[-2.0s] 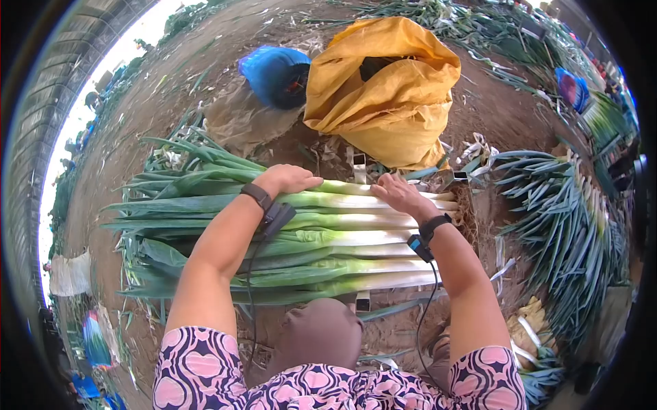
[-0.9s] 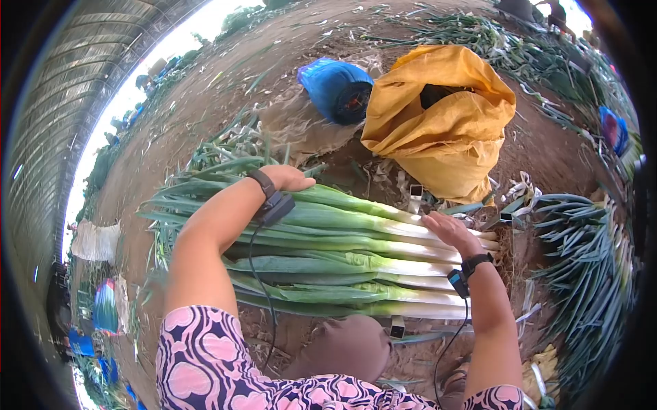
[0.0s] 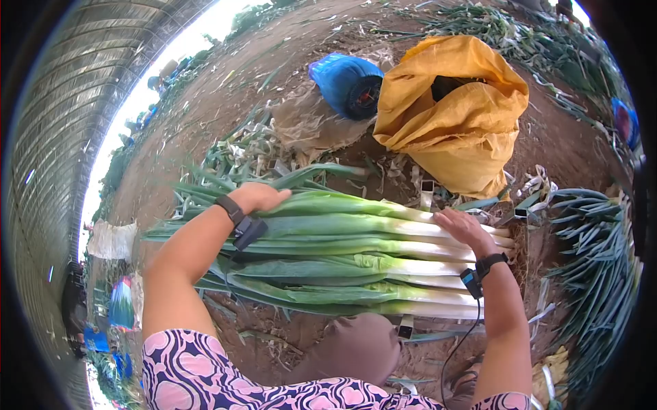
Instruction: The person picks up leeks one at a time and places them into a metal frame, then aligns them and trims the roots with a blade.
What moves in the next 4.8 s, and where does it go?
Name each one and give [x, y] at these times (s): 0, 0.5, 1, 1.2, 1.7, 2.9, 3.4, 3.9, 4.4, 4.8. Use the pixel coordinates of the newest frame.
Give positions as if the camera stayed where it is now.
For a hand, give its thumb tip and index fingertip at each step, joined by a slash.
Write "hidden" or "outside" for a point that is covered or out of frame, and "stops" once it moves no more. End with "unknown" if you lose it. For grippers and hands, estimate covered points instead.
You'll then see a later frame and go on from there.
leek with long green leaves: [339, 202] [337, 201] [335, 199] [335, 200] [333, 195] [345, 204] [340, 201] [340, 198] [355, 196] [363, 199]
left hand: [281, 195]/[272, 199] [268, 193]/[256, 198] [274, 189]/[261, 196] [265, 184]/[257, 190] [251, 156]/[249, 158] [300, 185]/[297, 185] [279, 186]/[267, 176] [269, 172]/[263, 173] [326, 170]/[326, 160] [327, 188]/[335, 185]

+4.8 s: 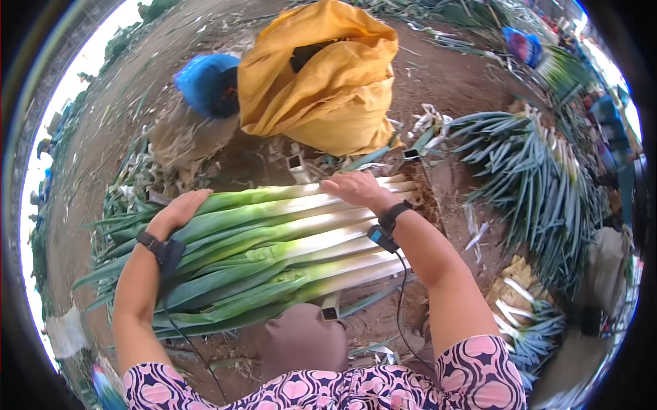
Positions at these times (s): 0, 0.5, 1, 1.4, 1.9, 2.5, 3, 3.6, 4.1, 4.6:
leek with long green leaves: [241, 197] [243, 195] [249, 193] [244, 195] [244, 193] [259, 178] stops
left hand: [203, 199]/[211, 193] [222, 203]/[222, 194] [229, 198]/[227, 195] [232, 198]/[228, 199] [289, 212]/[277, 185] [303, 264]/[294, 221] [312, 284]/[313, 256] [307, 286]/[320, 267] [302, 304]/[309, 281] [286, 321]/[301, 302]
right hand: [330, 191]/[332, 186] [347, 187]/[346, 183] [343, 193]/[341, 182] [326, 202]/[333, 188] [328, 201]/[334, 184] [402, 287]/[406, 264] [495, 396]/[506, 374] [442, 401]/[437, 401] outside [446, 398]/[446, 399]

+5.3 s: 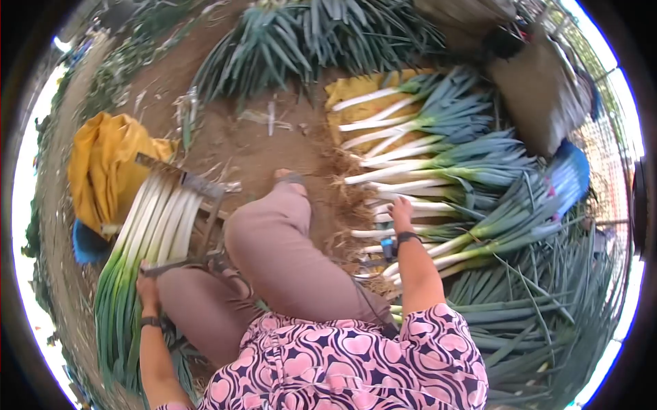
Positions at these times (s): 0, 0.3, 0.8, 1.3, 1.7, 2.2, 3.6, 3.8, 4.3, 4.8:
thick leek with roots: [431, 163] [434, 162] [445, 142] [46, 168] [66, 329] [122, 301] [139, 306] [139, 304] [139, 286] [139, 279]
left hand: [153, 276]/[147, 263] [151, 280]/[143, 263] [156, 282]/[142, 266] [134, 290]/[107, 262] [58, 308]/[49, 299] [118, 309]/[111, 301] [150, 315]/[131, 299] [151, 311]/[133, 292] [149, 306]/[137, 288] [145, 303]/[136, 286]
right hand: [396, 198]/[395, 196] [393, 172]/[391, 175] [397, 122]/[392, 122] [69, 277]/[70, 269] [163, 352]/[150, 334] [148, 219]/[142, 213] [180, 205]/[174, 193] [181, 206]/[175, 194] [183, 202]/[182, 189] [181, 200]/[181, 189]

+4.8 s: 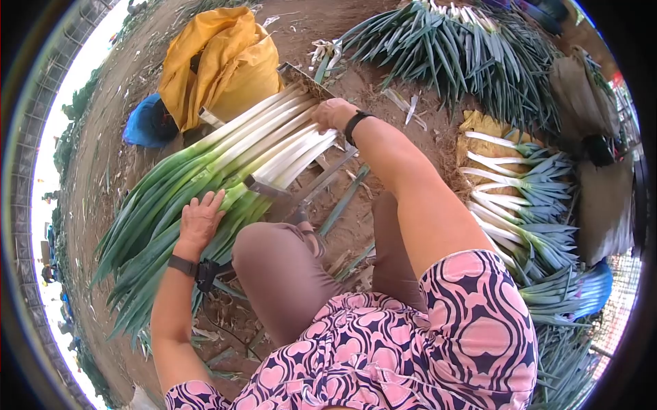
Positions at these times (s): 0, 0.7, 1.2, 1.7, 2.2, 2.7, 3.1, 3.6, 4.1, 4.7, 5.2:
thick leek with roots: [224, 187] [223, 185] [229, 173] stops
slender leek with roots: hidden hidden [506, 289] [493, 293] [165, 286] hidden hidden hidden hidden hidden hidden
left hand: [220, 215]/[221, 192] [222, 213]/[222, 191] [223, 219]/[221, 193] [227, 197]/[224, 176] [182, 240]/[201, 197] [441, 260]/[473, 257] [389, 201]/[395, 193] [349, 204]/[352, 195] [340, 217]/[345, 209] [347, 225]/[347, 218] [354, 219]/[356, 212]
right hand: [321, 134]/[323, 123] [327, 138]/[322, 124] [463, 241]/[463, 243] [443, 260]/[441, 257] [376, 216]/[370, 171] [569, 339]/[567, 332] unknown

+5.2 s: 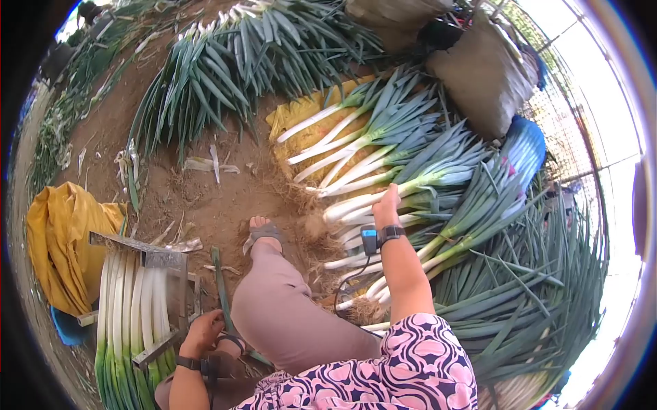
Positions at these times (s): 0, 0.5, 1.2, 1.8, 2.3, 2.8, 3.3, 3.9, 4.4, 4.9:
long leek with pale stem: [413, 186] [496, 208] [83, 355] [100, 350] [109, 342] stops
leek with straight white stem: hidden hidden hidden hidden [425, 190] [417, 186] [428, 189] [48, 321] hidden outside
right hand: [391, 182]/[388, 186] [439, 229]/[438, 224] [102, 384]/[90, 376] [104, 293]/[92, 279] [374, 234]/[371, 236] [383, 193]/[391, 201] [394, 195]/[396, 200] [180, 325]/[158, 297] [129, 372]/[115, 374] [135, 338]/[123, 333]

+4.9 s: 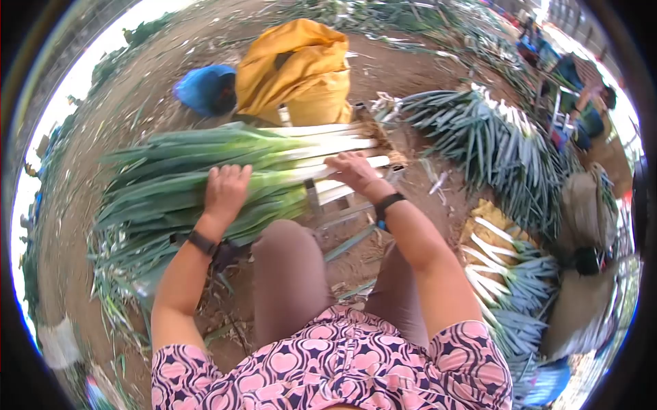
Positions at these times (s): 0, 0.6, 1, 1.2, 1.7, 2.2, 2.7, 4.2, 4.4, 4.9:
long leek with pale stem: [262, 138] [262, 138] [262, 138] [262, 138] [262, 138] [262, 138] [262, 138] [271, 167] [271, 168] [267, 175]
leek with straight white stem: [267, 179] [266, 189] [269, 192] [268, 192] [271, 194] [275, 194] [275, 195] [266, 191] stops
left hand: [243, 179]/[247, 173] [267, 196]/[265, 186] [272, 198]/[268, 189] [278, 204]/[274, 184] [276, 208]/[277, 182] [276, 205]/[278, 183] [282, 204]/[280, 184] [282, 195]/[286, 172] [266, 176]/[275, 147] [256, 182]/[249, 164]
right hand: [331, 179]/[328, 165] [341, 186]/[339, 173] [346, 185]/[345, 173] [351, 183]/[349, 173] [362, 178]/[359, 170] [378, 172]/[381, 169] [377, 168]/[382, 167] [326, 170]/[317, 157] stops

